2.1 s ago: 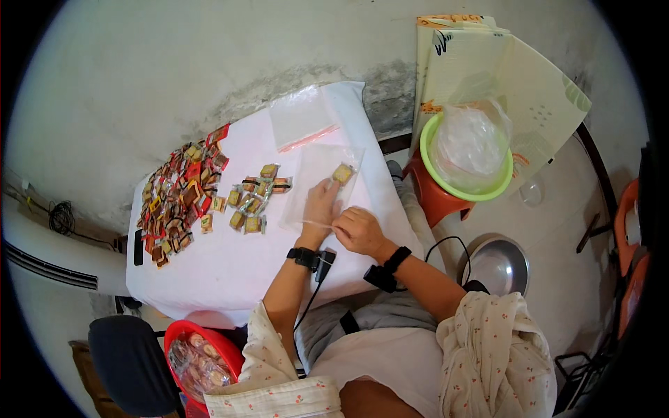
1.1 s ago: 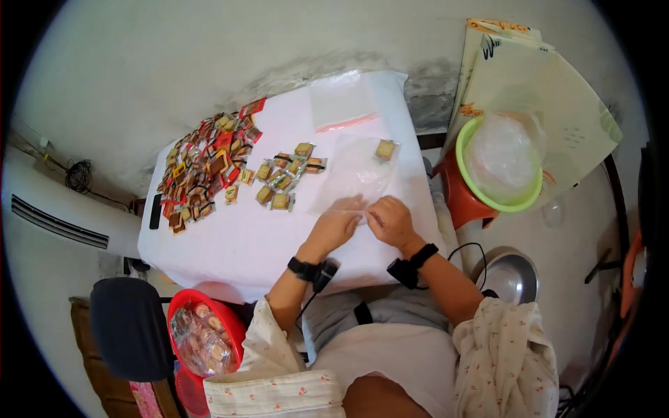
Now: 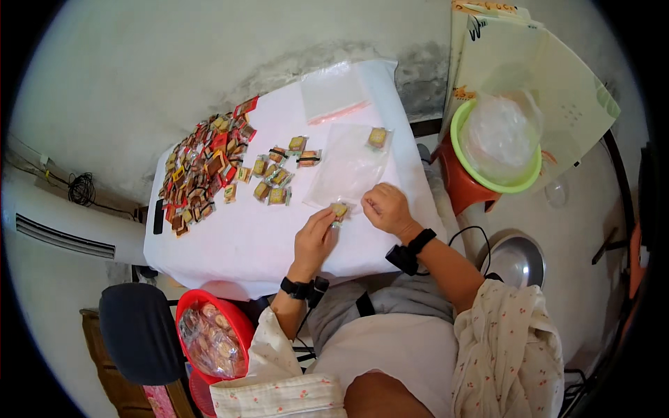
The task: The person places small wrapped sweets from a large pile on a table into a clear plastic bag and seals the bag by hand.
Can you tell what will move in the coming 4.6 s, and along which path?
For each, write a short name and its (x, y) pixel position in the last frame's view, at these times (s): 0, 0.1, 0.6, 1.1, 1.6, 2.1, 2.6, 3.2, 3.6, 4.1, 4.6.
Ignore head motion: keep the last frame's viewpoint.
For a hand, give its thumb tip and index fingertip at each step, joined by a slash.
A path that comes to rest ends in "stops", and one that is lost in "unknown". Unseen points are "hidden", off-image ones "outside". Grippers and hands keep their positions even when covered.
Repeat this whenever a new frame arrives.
square yellow sweet in clear wrapper: (340, 210) (341, 200) (342, 164) (349, 140) (351, 133) stops
square yellow sweet in clear wrapper: (271, 170) (271, 170) (271, 170) (271, 170) (271, 170) (271, 170) (288, 186) (312, 207) (343, 168) (342, 153) (337, 149)
left hand: (328, 227)/(334, 214) (331, 214)/(335, 199) (350, 192)/(354, 173) (352, 172)/(353, 156) (362, 174)/(359, 155) (278, 187)/(276, 177) (273, 184)/(273, 171) (306, 223)/(312, 216) (348, 191)/(353, 173) (347, 172)/(347, 149) (352, 179)/(342, 153)

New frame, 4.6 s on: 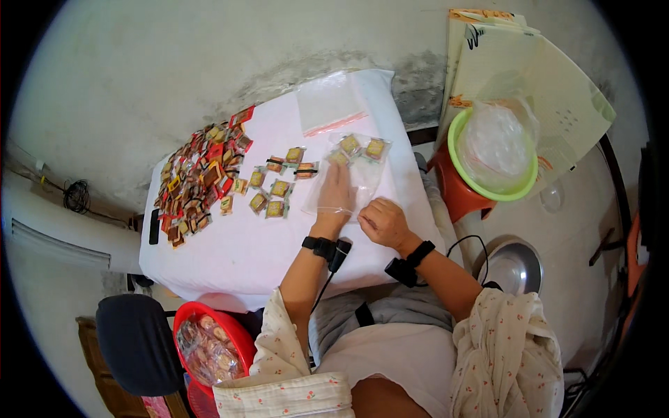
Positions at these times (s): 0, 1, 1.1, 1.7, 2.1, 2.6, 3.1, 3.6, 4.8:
square yellow sweet in clear wrapper: (295, 155) (289, 171) (293, 184) (357, 176) (363, 167) stops
square yellow sweet in clear wrapper: (275, 209) (275, 209) (275, 209) (275, 209) (275, 209) (275, 209) (275, 209) (284, 207) (364, 185)
left hand: (352, 189)/(342, 163) (293, 185)/(282, 166) (297, 197)/(286, 179) (363, 181)/(354, 168) (363, 185)/(359, 171) (363, 188)/(366, 170) (288, 212)/(270, 203) (290, 218)/(273, 198) (365, 195)/(356, 180)

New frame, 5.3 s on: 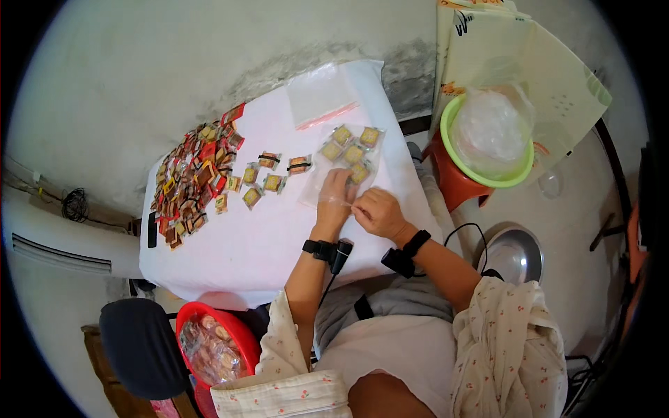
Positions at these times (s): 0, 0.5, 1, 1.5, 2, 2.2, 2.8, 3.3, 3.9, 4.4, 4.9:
square yellow sweet in clear wrapper: (273, 183) (273, 183) (275, 184) (333, 216) (331, 174) (327, 173) (312, 169) stops
wrapped sweet with dark-striped orange back: (299, 164) (299, 164) (299, 164) (299, 164) (299, 164) (299, 164) (299, 164) (291, 168) (325, 219) (336, 165) (335, 170)
left hand: (356, 188)/(350, 173) (337, 210)/(337, 200) (280, 190)/(276, 178) (331, 223)/(331, 204) (337, 185)/(331, 170) (340, 192)/(339, 177) (292, 203)/(291, 195) (291, 175)/(291, 162) (323, 222)/(324, 207) (343, 177)/(330, 160) (339, 184)/(324, 164)

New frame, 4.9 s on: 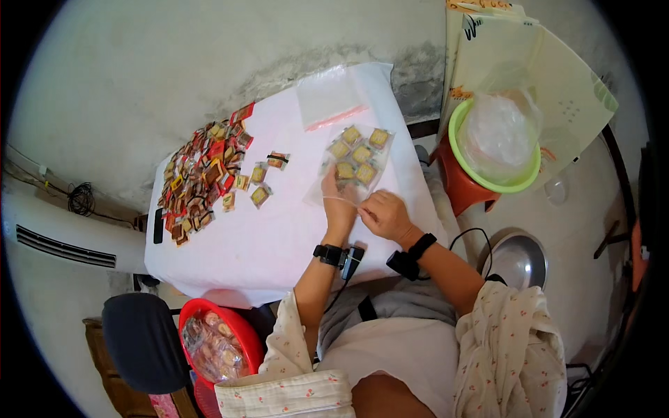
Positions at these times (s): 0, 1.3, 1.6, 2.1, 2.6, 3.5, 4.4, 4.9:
square yellow sweet in clear wrapper: (259, 195) (259, 195) (273, 204) (354, 183) (352, 168) (339, 161) stops
square yellow sweet in clear wrapper: (258, 173) (258, 173) (258, 173) (258, 173) (258, 173) (260, 172) (352, 193) (361, 171)
left hand: (349, 184)/(334, 164) (265, 203)/(253, 188) (279, 209)/(269, 197) (357, 193)/(348, 174) (358, 193)/(354, 173) (271, 184)/(260, 173) (355, 203)/(353, 187) (364, 189)/(359, 173)

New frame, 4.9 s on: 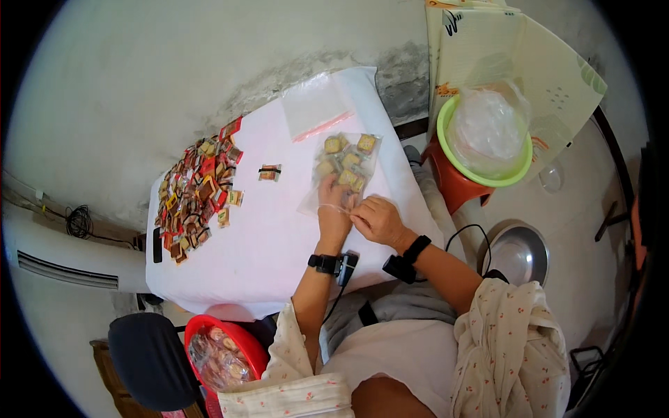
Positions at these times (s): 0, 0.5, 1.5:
left hand: (354, 196)/(347, 180) (355, 188)/(352, 162) (273, 181)/(271, 163)

